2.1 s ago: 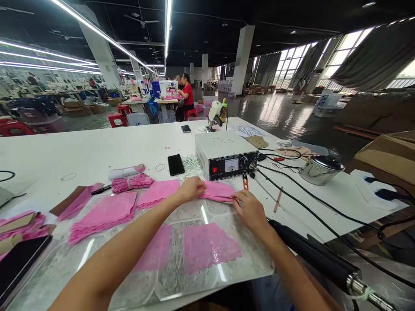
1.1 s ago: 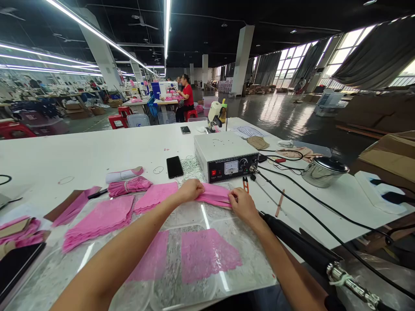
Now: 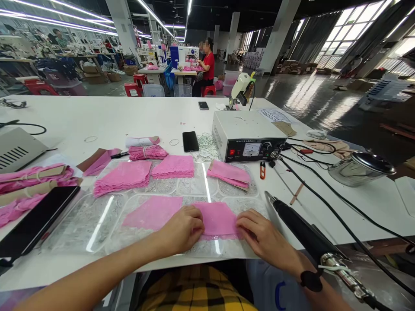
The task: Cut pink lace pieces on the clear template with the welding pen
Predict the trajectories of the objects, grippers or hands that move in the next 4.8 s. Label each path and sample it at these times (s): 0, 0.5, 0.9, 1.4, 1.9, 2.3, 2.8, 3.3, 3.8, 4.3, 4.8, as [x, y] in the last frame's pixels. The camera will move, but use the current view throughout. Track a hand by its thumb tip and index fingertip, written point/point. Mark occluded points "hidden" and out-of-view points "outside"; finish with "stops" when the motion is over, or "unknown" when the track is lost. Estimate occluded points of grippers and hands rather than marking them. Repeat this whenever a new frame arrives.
left hand: [201, 229]/[203, 237] [203, 228]/[204, 236] [204, 228]/[205, 236] [204, 228]/[206, 235] [202, 229]/[208, 233] [202, 230]/[209, 233] [204, 226]/[206, 233] [204, 225]/[205, 234] [205, 225]/[205, 233] [207, 230]/[208, 232] [206, 222]/[210, 228]
right hand: [240, 228]/[235, 231] [250, 225]/[243, 229] [242, 217]/[239, 220] [243, 216]/[241, 221] [242, 216]/[242, 222] [245, 216]/[244, 222] [244, 218]/[243, 224] [222, 233]/[216, 235] [217, 230]/[213, 238] [217, 228]/[215, 238] [232, 225]/[224, 221]

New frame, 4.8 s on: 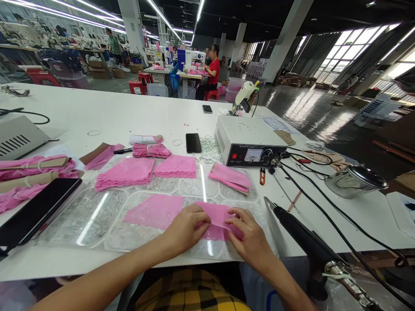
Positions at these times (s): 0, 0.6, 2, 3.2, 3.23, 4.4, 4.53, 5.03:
pink mesh fabric piece: [217, 215] [189, 215] [163, 212] stops
left hand: [207, 223]/[210, 228] [182, 188]/[190, 211] [155, 205]/[149, 212] [151, 206]/[154, 206] [151, 206]/[155, 206] [149, 205]/[156, 202] [148, 205]/[155, 202] [143, 210]/[149, 204]
right hand: [232, 228]/[224, 223] [190, 208]/[177, 206] [178, 202]/[178, 201] [181, 222]/[180, 228] [181, 222]/[180, 228] [181, 220]/[174, 219] stops

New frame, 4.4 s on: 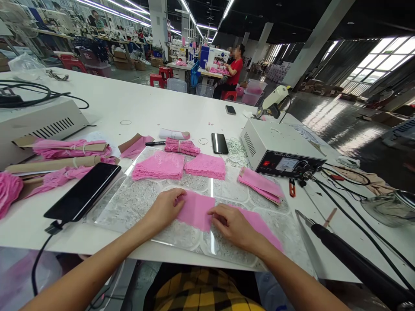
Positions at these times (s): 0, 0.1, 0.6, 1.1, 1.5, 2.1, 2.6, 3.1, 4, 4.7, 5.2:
black welding pen: [356, 263] [356, 263] [356, 263] [356, 263] [356, 263] [356, 263] [364, 268] [405, 273] outside outside outside
left hand: [183, 199]/[187, 197] [182, 200]/[187, 196] [178, 204]/[181, 198] [218, 230]/[222, 227] [244, 241]/[257, 231] [248, 250]/[263, 235] [260, 260]/[275, 241] [260, 260]/[279, 244] [260, 261]/[275, 245] unknown
right hand: [214, 219]/[207, 217] [214, 220]/[206, 215] [216, 219]/[207, 214] [265, 220]/[258, 217] [297, 243]/[289, 236] [300, 250]/[291, 241] [329, 249]/[358, 240] [376, 243]/[384, 237] outside/[392, 264] [406, 280]/[387, 261] outside/[405, 263]

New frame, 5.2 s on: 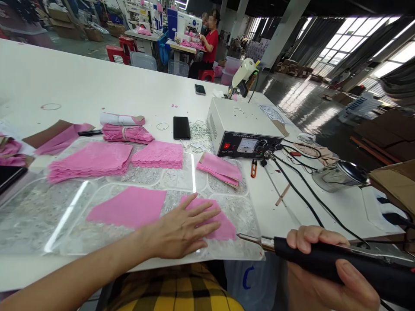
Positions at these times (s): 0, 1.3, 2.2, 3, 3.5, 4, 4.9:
black welding pen: [347, 268] [252, 244] [245, 239] [230, 238] [208, 235] [207, 230] [204, 228]
left hand: [207, 245]/[221, 225] [166, 228]/[186, 224] [167, 231]/[185, 225] [126, 234]/[147, 220] [127, 239]/[143, 222] [128, 243]/[143, 220] [129, 244]/[141, 220]
right hand: [343, 263]/[325, 240] [242, 245]/[230, 225] [231, 241]/[222, 227] [217, 239]/[209, 219] [194, 236]/[188, 218] [195, 232]/[190, 213] [192, 229]/[187, 209]

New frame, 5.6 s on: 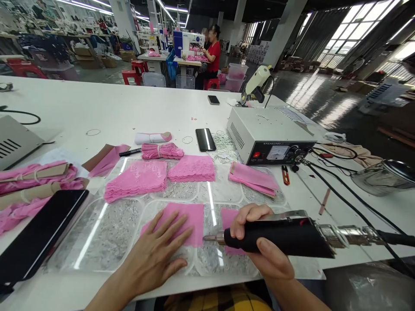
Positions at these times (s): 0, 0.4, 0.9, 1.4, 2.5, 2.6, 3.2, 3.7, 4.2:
black welding pen: [284, 238] [281, 240] [280, 245] [278, 244] [239, 236] [224, 236] [169, 236] [164, 236] [162, 236]
left hand: [185, 257]/[194, 228] [185, 258]/[194, 228] [188, 261]/[193, 229] [188, 262]/[192, 229] [124, 247]/[150, 236] [125, 245]/[152, 234] [130, 242]/[154, 233] stops
right hand: [262, 239]/[253, 223] [264, 240]/[254, 222] [264, 245]/[252, 225] [262, 247]/[249, 226] [229, 236]/[219, 218] [211, 236]/[203, 218] [157, 233]/[152, 219] [152, 234]/[147, 220] [149, 234]/[147, 225]

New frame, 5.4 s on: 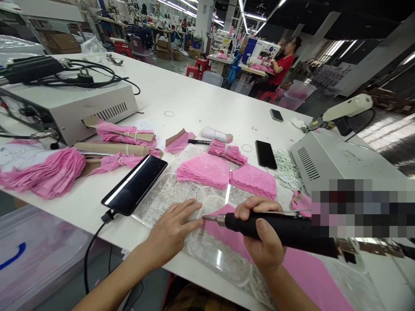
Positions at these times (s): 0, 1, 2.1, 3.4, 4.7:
black welding pen: [285, 231] [321, 218] [388, 250] [398, 255] outside
left hand: [179, 221]/[203, 222] [221, 223]/[233, 221] stops
right hand: [258, 217]/[257, 213] [293, 202]/[294, 197] [347, 228]/[345, 222] [357, 237]/[350, 229] [373, 265]/[364, 249]

